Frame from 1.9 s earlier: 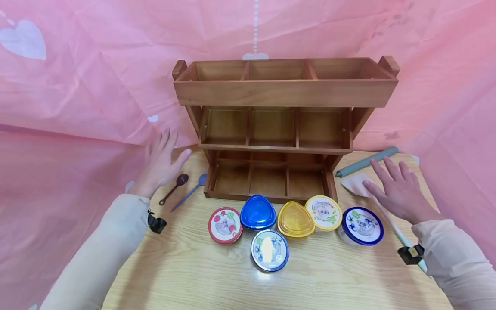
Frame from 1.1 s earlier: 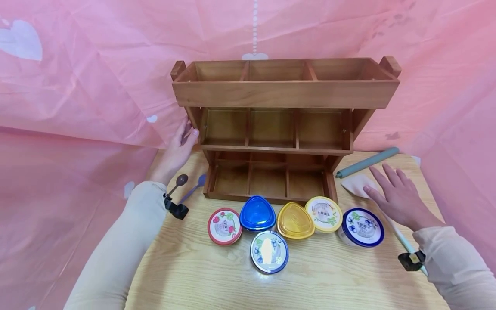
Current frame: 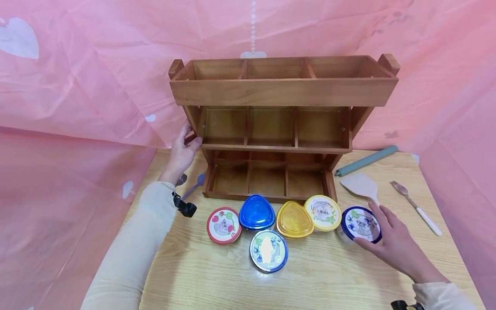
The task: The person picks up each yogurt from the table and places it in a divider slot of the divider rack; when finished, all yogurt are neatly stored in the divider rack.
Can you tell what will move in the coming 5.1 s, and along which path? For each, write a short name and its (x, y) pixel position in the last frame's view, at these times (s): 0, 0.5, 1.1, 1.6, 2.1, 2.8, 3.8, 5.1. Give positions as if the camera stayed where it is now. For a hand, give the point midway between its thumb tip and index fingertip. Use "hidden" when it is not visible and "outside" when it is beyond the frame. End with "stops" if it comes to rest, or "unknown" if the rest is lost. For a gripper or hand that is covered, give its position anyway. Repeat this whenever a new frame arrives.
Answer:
round blue-lidded yogurt cup: (361, 226) (360, 225) (380, 218) (363, 186) (330, 175) (309, 176) stops
right hand: (370, 221) (365, 226) (387, 219) (372, 187) (337, 175) (314, 174) (325, 176) (337, 211)

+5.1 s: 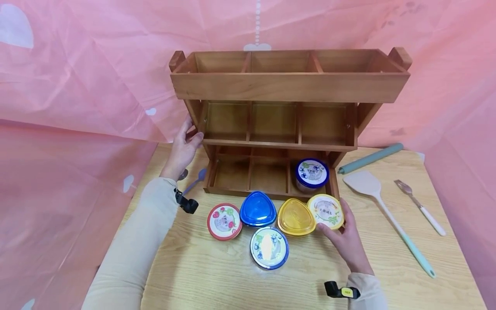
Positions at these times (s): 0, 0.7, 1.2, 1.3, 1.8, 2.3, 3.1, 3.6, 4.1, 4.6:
round yellow-lidded yogurt cup: (325, 213) (329, 213) (348, 211) (347, 205) (314, 180) (285, 172) (271, 173) stops
right hand: (339, 210) (342, 213) (361, 212) (359, 206) (327, 180) (298, 170) (279, 171) (279, 172) (281, 172) (287, 172)

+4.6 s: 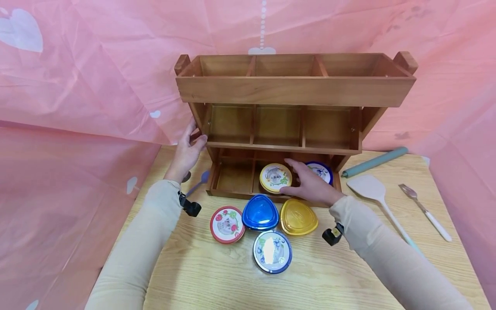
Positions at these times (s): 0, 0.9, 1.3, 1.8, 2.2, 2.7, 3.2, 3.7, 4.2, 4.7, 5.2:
triangular yellow-lidded yogurt cup: (298, 218) (298, 218) (298, 218) (299, 218) (299, 218) (315, 217) (310, 199) (276, 173) (256, 169) (244, 167) (235, 169)
right hand: (291, 175) (321, 195) (318, 210) (309, 215) (307, 217) (325, 216) (321, 197) (288, 172) (266, 167) (254, 165) (243, 169)

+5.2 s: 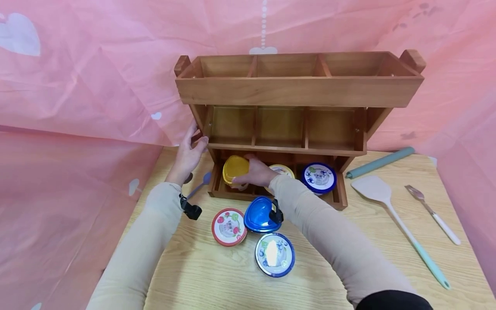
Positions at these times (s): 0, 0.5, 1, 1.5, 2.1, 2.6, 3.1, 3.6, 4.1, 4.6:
round blue-lidded yogurt cup: (275, 254) (275, 254) (275, 254) (275, 254) (275, 254) (275, 254) (275, 254) (276, 256) (299, 251) (336, 192)
right hand: (244, 170) (243, 171) (247, 167) (268, 171) (303, 199) (300, 236) (291, 251) (290, 255) (315, 250) (355, 199)

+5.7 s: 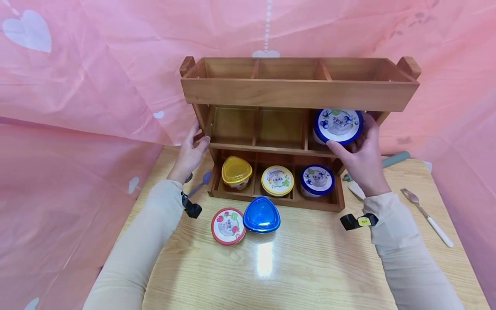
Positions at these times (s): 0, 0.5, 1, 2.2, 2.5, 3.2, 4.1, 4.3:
right hand: (353, 127) (351, 125) (351, 124) (313, 197) (294, 208) (268, 213) (273, 212) (279, 210)

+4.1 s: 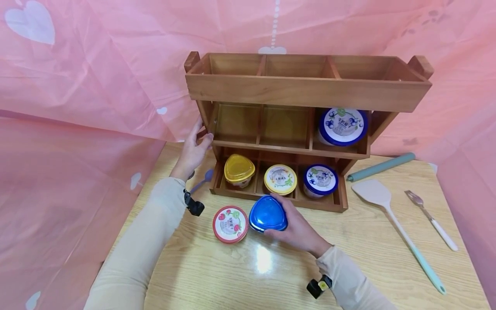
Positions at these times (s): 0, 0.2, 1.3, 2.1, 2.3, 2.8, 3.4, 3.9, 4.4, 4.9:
triangular blue-lidded yogurt cup: (268, 214) (273, 212) (301, 134) (292, 129) (289, 126) (285, 125) stops
right hand: (275, 212) (281, 210) (312, 133) (303, 128) (300, 122) (297, 121) (298, 123) (305, 132) (299, 163) (269, 202)

